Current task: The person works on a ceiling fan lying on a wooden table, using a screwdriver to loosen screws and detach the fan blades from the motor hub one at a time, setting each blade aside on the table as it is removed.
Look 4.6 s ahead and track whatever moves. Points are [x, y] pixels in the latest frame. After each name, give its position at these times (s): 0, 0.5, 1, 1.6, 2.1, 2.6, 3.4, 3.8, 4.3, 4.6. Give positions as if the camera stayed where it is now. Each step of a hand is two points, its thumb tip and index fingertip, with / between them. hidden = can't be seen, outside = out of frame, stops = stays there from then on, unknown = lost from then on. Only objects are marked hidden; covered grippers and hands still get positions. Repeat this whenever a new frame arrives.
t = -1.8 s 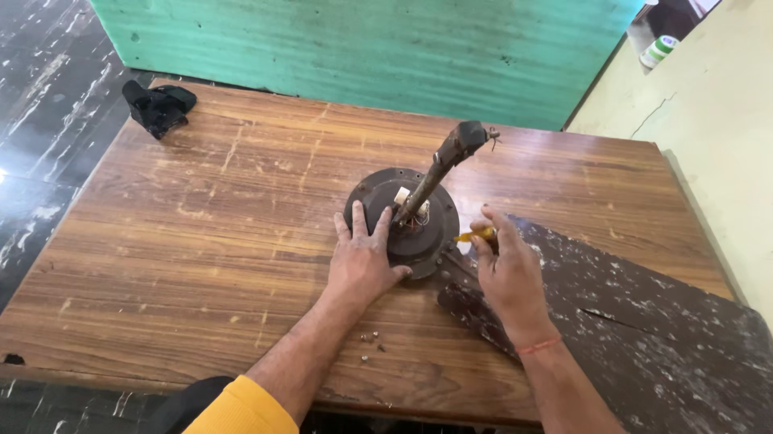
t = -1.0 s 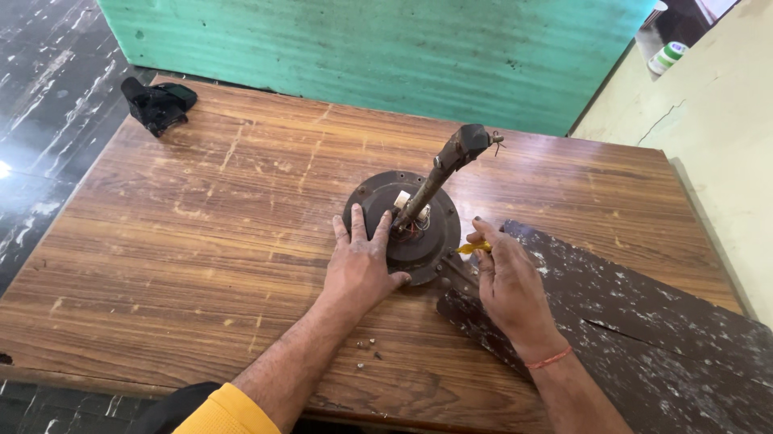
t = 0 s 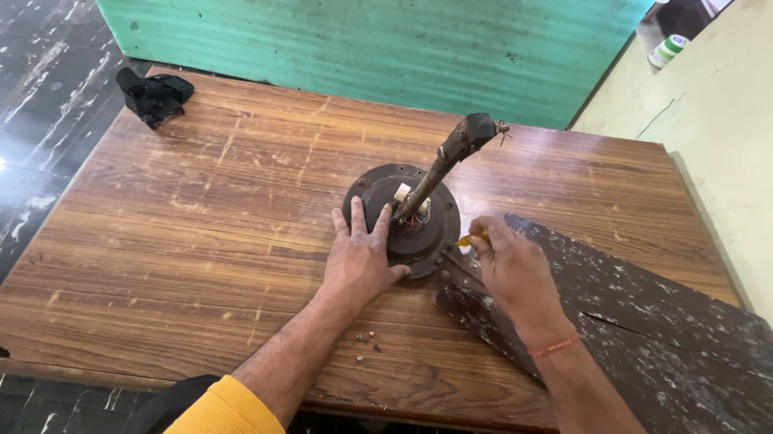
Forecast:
right hand: [474, 235]/[478, 227] [478, 246]/[482, 237] [480, 239]/[490, 228] [482, 240]/[488, 234] [483, 227]/[485, 219] [480, 233]/[483, 224] [489, 248]/[481, 239] [494, 255]/[481, 246] [487, 249]/[486, 245] [490, 235]/[497, 233]

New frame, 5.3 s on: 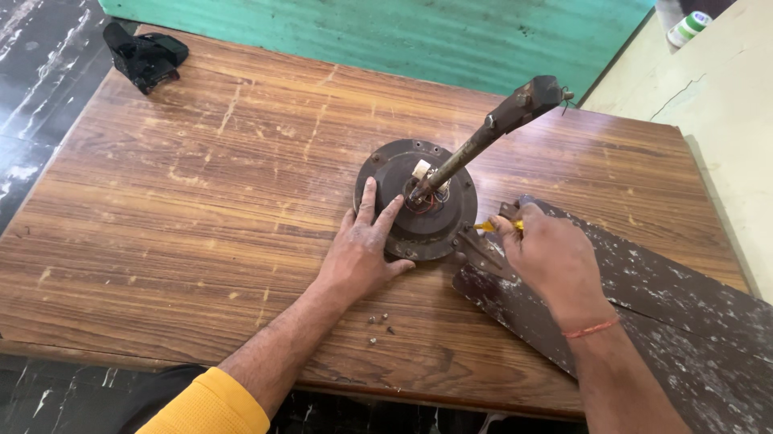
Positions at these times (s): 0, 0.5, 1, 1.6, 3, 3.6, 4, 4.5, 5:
right hand: [498, 223]/[521, 228] [500, 221]/[522, 225] [500, 227]/[518, 232] [496, 229]/[510, 219] [498, 231]/[508, 217] [497, 230]/[511, 229] [496, 225]/[513, 230] [490, 234]/[495, 224] [486, 231]/[492, 225]

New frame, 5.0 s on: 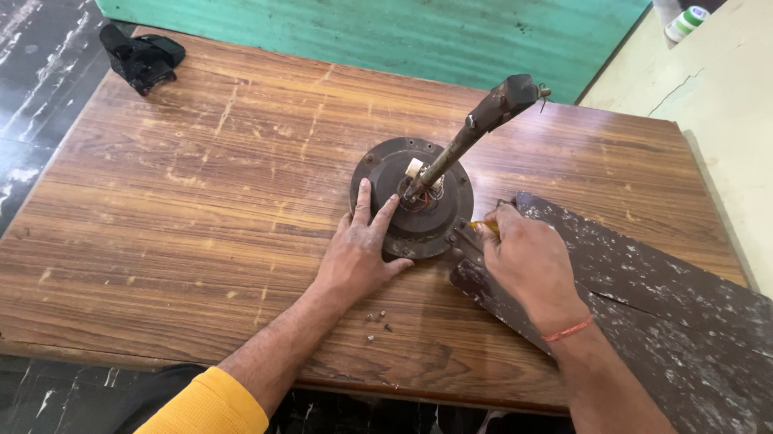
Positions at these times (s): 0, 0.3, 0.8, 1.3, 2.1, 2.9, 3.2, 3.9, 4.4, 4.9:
yellow screwdriver: [481, 225] [471, 242] [437, 327] [426, 333] [437, 303] [515, 217] [512, 220] [481, 257] [479, 254] [472, 252]
fan motor hub with downrod: [412, 198] [414, 205] [400, 215] [405, 206] [398, 197] [420, 190] [418, 191] [408, 203] [415, 200] [413, 199]
worn brown fan blade: [623, 351] [623, 351] [630, 358] [657, 338] [603, 96] [532, 98] [524, 103] [462, 106] [460, 84] [457, 73]
worn brown fan blade: hidden hidden hidden hidden [691, 363] [692, 365] [690, 362] [637, 334] [632, 323] [632, 323]
left hand: [409, 268]/[394, 195] [405, 265]/[386, 196] [416, 205]/[405, 160] [418, 186]/[417, 172] [405, 169]/[384, 167] [442, 180]/[407, 153] [405, 213]/[393, 181] [398, 254]/[413, 228] [402, 262]/[425, 233] [394, 271]/[423, 239]
right hand: [483, 228]/[490, 223] [484, 256]/[481, 245] [434, 333]/[440, 326] [424, 341]/[436, 329] [425, 323]/[446, 310] [499, 234]/[516, 206] [505, 234]/[511, 207] [472, 267]/[470, 238] [467, 261]/[469, 231] [459, 259]/[466, 232]

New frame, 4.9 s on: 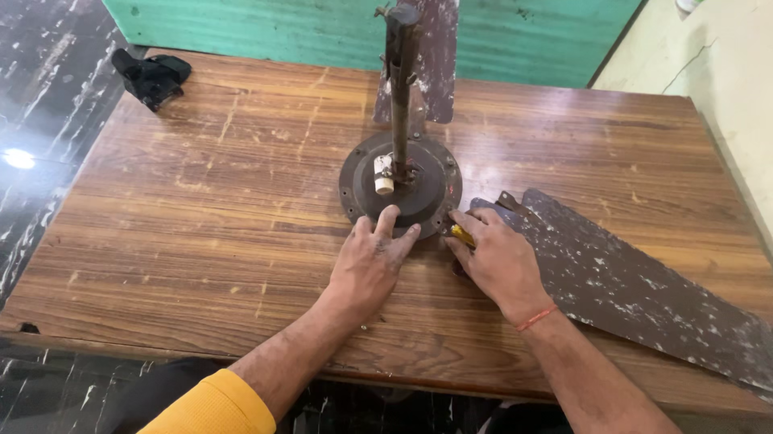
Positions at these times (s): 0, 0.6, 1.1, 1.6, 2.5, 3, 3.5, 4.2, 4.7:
yellow screwdriver: [460, 234] [465, 226] [463, 220] [460, 228] [462, 232] [498, 249] stops
worn brown fan blade: [423, 54] [410, 42] [404, 38] [402, 40] [410, 41] stops
worn brown fan blade: [616, 292] [614, 291] [604, 312] [606, 313] [608, 313] [613, 314] [617, 315] stops
left hand: [385, 257]/[412, 224] [403, 259]/[418, 229] [404, 252]/[419, 223] [417, 255]/[428, 210] [402, 251]/[429, 219] [392, 259]/[428, 221] [393, 262]/[429, 221] [392, 249]/[429, 218] [394, 248]/[430, 217]
right hand: [447, 241]/[455, 215] [449, 234]/[462, 213] [442, 232]/[460, 208] [449, 234]/[455, 212] [448, 237]/[453, 213] [473, 301]/[491, 221] [478, 308]/[494, 222] [478, 303]/[491, 223] [480, 301]/[491, 225]

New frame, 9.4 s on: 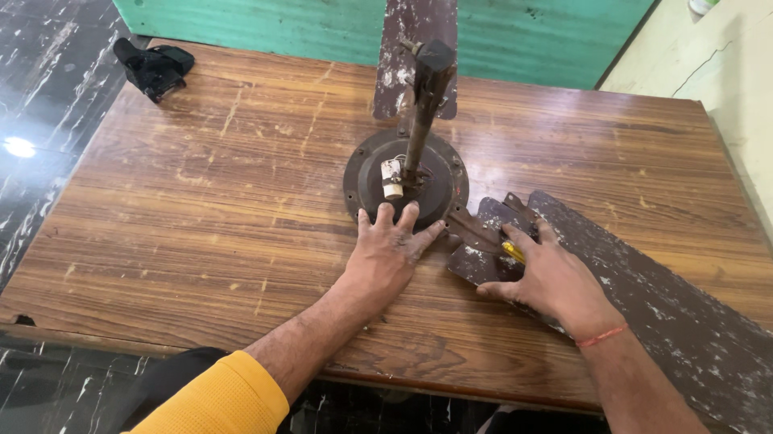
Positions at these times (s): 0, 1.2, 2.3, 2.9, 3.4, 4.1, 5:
yellow screwdriver: [512, 251] [409, 340] stops
small metal screw: hidden hidden hidden [453, 223] [463, 212] stops
right hand: [474, 298]/[506, 224] [408, 361]/[414, 332] [384, 314]/[390, 306] [458, 233]/[452, 223] [466, 215]/[469, 206] [470, 218]/[460, 206] [452, 218]/[470, 202]

